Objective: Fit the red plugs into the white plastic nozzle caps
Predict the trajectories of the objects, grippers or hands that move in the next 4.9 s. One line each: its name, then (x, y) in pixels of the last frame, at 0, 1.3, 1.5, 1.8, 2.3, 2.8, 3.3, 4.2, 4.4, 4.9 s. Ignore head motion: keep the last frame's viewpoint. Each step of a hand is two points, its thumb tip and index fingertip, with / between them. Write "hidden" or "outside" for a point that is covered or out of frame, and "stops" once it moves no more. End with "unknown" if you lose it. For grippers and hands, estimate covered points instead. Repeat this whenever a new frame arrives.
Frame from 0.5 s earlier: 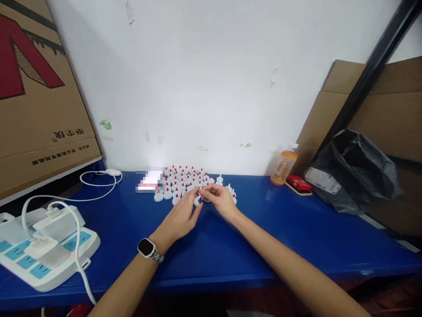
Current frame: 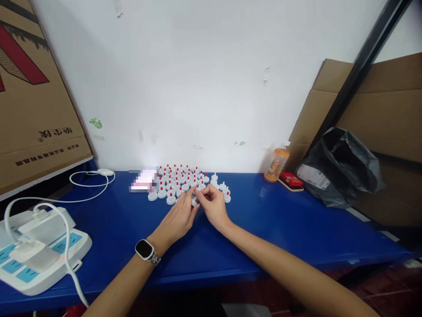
white plastic nozzle cap: (194, 202) (227, 195) (228, 195) (211, 201) (212, 194) stops
white plastic nozzle cap: hidden hidden hidden hidden hidden (216, 183) (189, 213) (197, 205) (195, 207) (199, 207)
small red plug: (196, 189) (226, 189) (229, 189) (223, 189) (211, 189) stops
left hand: (199, 205)/(199, 187) (199, 197)/(203, 194) (212, 197)/(215, 195) (217, 210)/(217, 199) (209, 210)/(211, 204) (209, 207)/(211, 206) (194, 215)/(191, 219) (199, 205)/(197, 208) (199, 209)/(196, 213) (203, 211)/(205, 205)
right hand: (197, 191)/(201, 198) (229, 192)/(228, 190) (228, 196)/(227, 194) (216, 198)/(215, 198) (214, 192)/(210, 190) (217, 179)/(219, 182) (198, 196)/(197, 197) (203, 193)/(201, 196) (199, 201)/(202, 201) (197, 197)/(201, 204)

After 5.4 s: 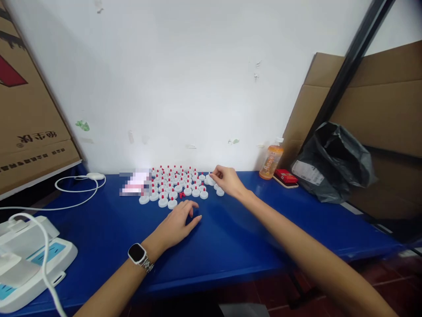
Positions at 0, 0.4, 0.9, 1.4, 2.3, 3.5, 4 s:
white plastic nozzle cap: (210, 180) (206, 181) (201, 179) stops
white plastic nozzle cap: (210, 177) (211, 175) (212, 172) (210, 177) (176, 215) (184, 214) (199, 209)
small red plug: (193, 190) (197, 183) (201, 174) stops
small red plug: hidden hidden hidden hidden (181, 194) (184, 204) (200, 200)
left hand: (200, 216)/(199, 209) (193, 210)/(200, 213) (194, 211)/(200, 213) (193, 208)/(192, 202) (180, 216)/(178, 221) (188, 217)/(188, 218) (193, 221)/(189, 203)
right hand: (210, 175)/(212, 179) (206, 179)/(206, 181) (210, 171)/(209, 170) (206, 175)/(206, 177) (182, 196)/(185, 197) (184, 202)/(187, 209) (200, 200)/(202, 206)

